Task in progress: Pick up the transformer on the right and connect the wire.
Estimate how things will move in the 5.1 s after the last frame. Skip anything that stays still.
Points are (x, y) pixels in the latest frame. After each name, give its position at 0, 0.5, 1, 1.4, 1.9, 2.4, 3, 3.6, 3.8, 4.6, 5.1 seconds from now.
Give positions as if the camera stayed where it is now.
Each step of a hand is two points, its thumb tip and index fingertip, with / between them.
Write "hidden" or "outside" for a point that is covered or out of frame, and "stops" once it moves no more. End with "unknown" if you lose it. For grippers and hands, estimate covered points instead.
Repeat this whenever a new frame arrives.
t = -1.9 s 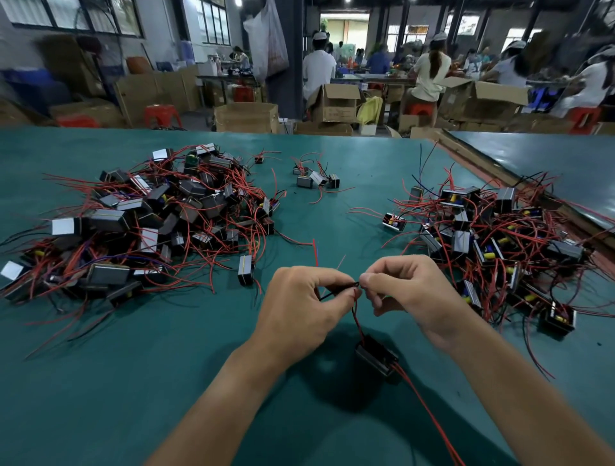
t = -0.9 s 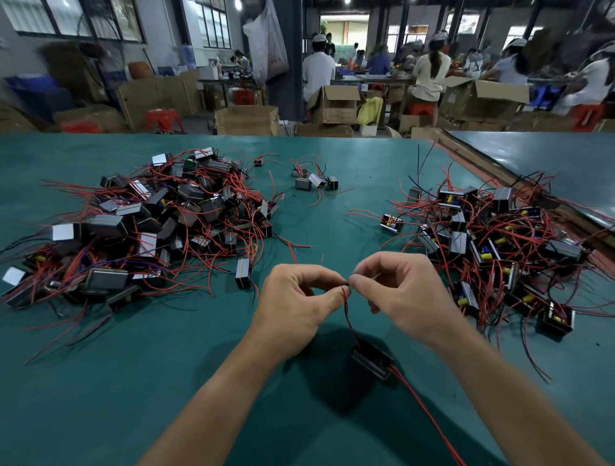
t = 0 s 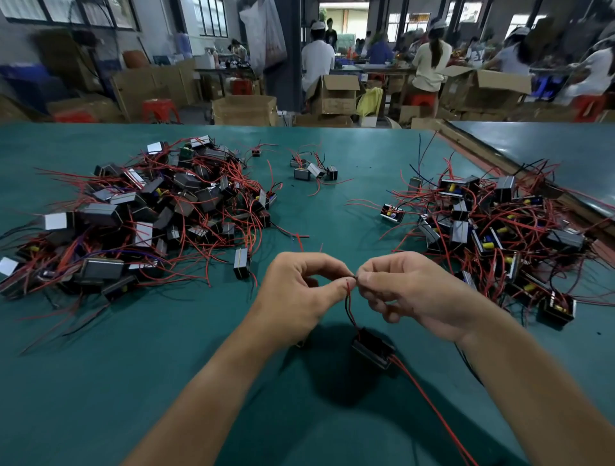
black transformer with blue and red wires: (302, 341) (300, 334) (295, 340) (295, 341) (295, 343) (296, 345) (294, 352) stops
left hand: (353, 280)/(354, 284) (346, 282)/(347, 284) (345, 289)/(347, 289) (349, 283)/(352, 287) (349, 289)/(351, 288) (351, 285)/(354, 285) (357, 285)/(360, 290) (349, 288)/(351, 287) (353, 292)/(356, 297) (354, 284)/(349, 293) (346, 294)/(350, 298)
right hand: (355, 281)/(363, 293) (347, 285)/(349, 282) (348, 282)/(351, 286) (351, 280)/(361, 290) (350, 282)/(356, 294) (355, 286)/(358, 291) (355, 281)/(364, 291) (350, 282)/(354, 289) (354, 293)/(363, 306) (349, 294)/(350, 301) (331, 316)/(318, 304)

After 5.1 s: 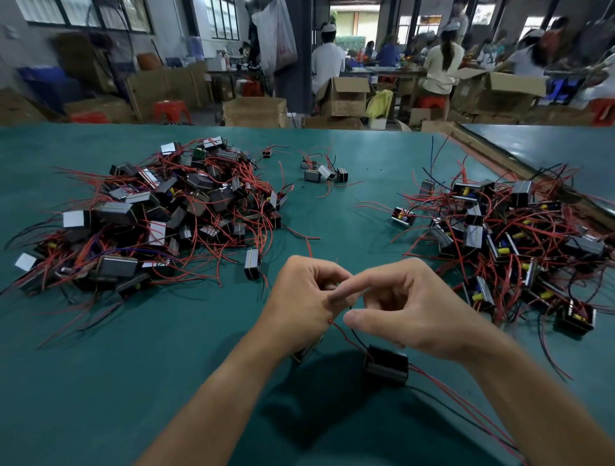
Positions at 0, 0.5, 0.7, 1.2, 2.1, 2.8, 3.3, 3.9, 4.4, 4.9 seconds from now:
black transformer with long red wires: (387, 364) (386, 363) (385, 363) (386, 360) (386, 361) (384, 358) (385, 357) (388, 340) stops
black transformer with blue and red wires: (304, 352) (304, 351) (305, 350) (299, 355) hidden (301, 341) (300, 342) (298, 317) (298, 350) (296, 349)
left hand: (358, 297)/(362, 301) (349, 275)/(348, 291) (347, 275)/(342, 291) (350, 277)/(338, 294) (348, 280)/(329, 297) (296, 229)/(294, 245) (322, 260)/(327, 268) (308, 239)/(310, 239) (351, 274)/(363, 260) (356, 281)/(367, 280)
right hand: (344, 319)/(331, 306) (338, 328)/(370, 335) (334, 328)/(358, 337) (354, 316)/(370, 326) (357, 312)/(375, 322) (362, 306)/(378, 315) (362, 288)/(382, 311) (379, 257)/(375, 266) (366, 269)/(365, 263) (358, 277)/(363, 272)

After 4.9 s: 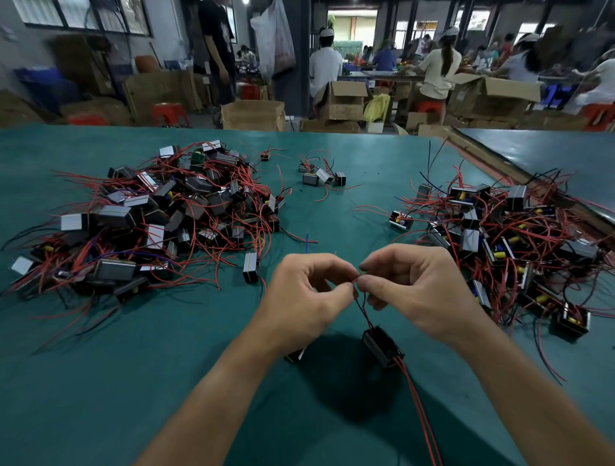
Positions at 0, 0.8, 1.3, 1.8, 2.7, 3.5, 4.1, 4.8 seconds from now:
black transformer with blue and red wires: (295, 355) hidden hidden (293, 353) hidden hidden (308, 353) hidden
left hand: (354, 286)/(365, 285) (370, 288)/(376, 294) (369, 296)/(380, 306) (357, 291)/(361, 299) (354, 280)/(346, 318) (359, 285)/(356, 297) (363, 312)/(345, 294) (364, 292)/(361, 295)
right hand: (356, 282)/(361, 277) (360, 284)/(370, 291) (362, 286)/(371, 298) (360, 284)/(357, 282) (357, 282)/(358, 295) (360, 279)/(364, 291) (370, 273)/(371, 280) (363, 279)/(365, 284)

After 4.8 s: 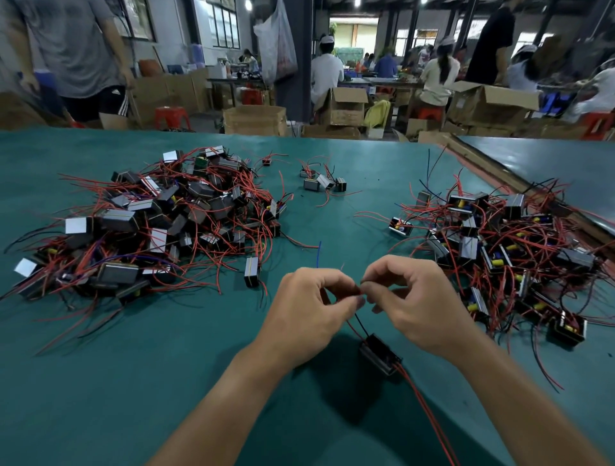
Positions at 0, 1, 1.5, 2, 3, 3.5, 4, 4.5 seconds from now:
left hand: (364, 298)/(361, 301) (362, 294)/(365, 298) (362, 298)/(363, 300) (356, 299)/(357, 302) (359, 300)/(363, 299) (357, 293)/(356, 296) (355, 304)/(355, 306) (365, 315)/(368, 318)
right hand: (363, 284)/(365, 290) (363, 290)/(367, 304) (361, 291)/(366, 306) (361, 292)/(361, 296) (364, 297)/(364, 302) (365, 290)/(370, 299) (361, 297)/(366, 304) (366, 320)/(380, 326)

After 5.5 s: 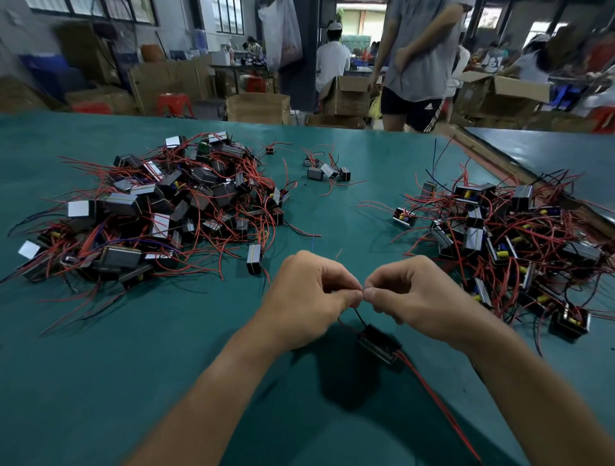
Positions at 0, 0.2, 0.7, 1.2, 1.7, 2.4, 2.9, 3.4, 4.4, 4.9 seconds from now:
black transformer with long red wires: (380, 344) (380, 343) (379, 348) (378, 350) (377, 349) (368, 359) (369, 361) (370, 359) (372, 356) (373, 354)
left hand: (361, 293)/(363, 296) (366, 294)/(367, 295) (359, 292)/(362, 293) (364, 295)/(367, 293) (355, 287)/(357, 289) (353, 293)/(356, 297) (363, 301)/(368, 300) (373, 303)/(380, 302) (360, 289)/(367, 289) (361, 290)/(362, 285)
right hand: (363, 290)/(368, 307) (364, 298)/(373, 308) (361, 292)/(365, 293) (365, 299)/(370, 304) (356, 288)/(358, 288) (355, 289)/(359, 292) (369, 315)/(376, 316) (379, 316)/(389, 312) (363, 287)/(370, 297) (358, 285)/(366, 293)

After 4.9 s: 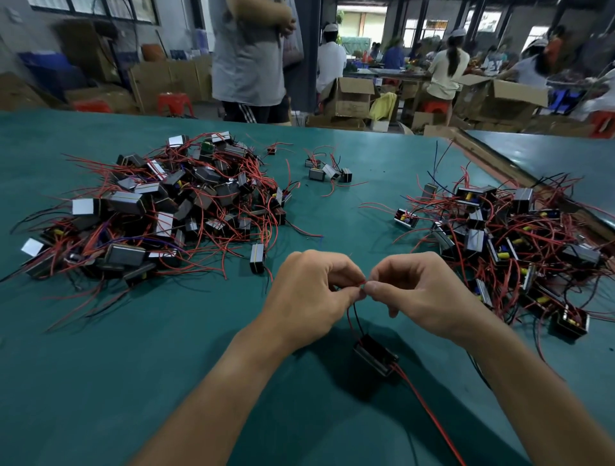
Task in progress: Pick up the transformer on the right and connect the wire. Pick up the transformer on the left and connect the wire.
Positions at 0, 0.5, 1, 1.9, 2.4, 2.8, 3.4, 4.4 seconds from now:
black transformer with long red wires: (376, 355) (386, 332) (493, 194) stops
silver-sided transformer with red wires: (257, 258) (257, 258) (257, 258) (227, 242) (143, 285) (247, 205) (346, 285) (392, 303)
small circuit module with blue wire: hidden hidden hidden hidden hidden hidden (296, 262) (255, 247)
left hand: (365, 291)/(366, 286) (357, 259)/(350, 243) (341, 258)/(338, 266) unknown
right hand: (362, 285)/(371, 293) (397, 250)/(407, 262) (514, 217)/(513, 207) (226, 252)/(239, 235) (166, 278)/(172, 279) (267, 216)/(264, 227) (367, 283)/(359, 289) (392, 257)/(388, 243)

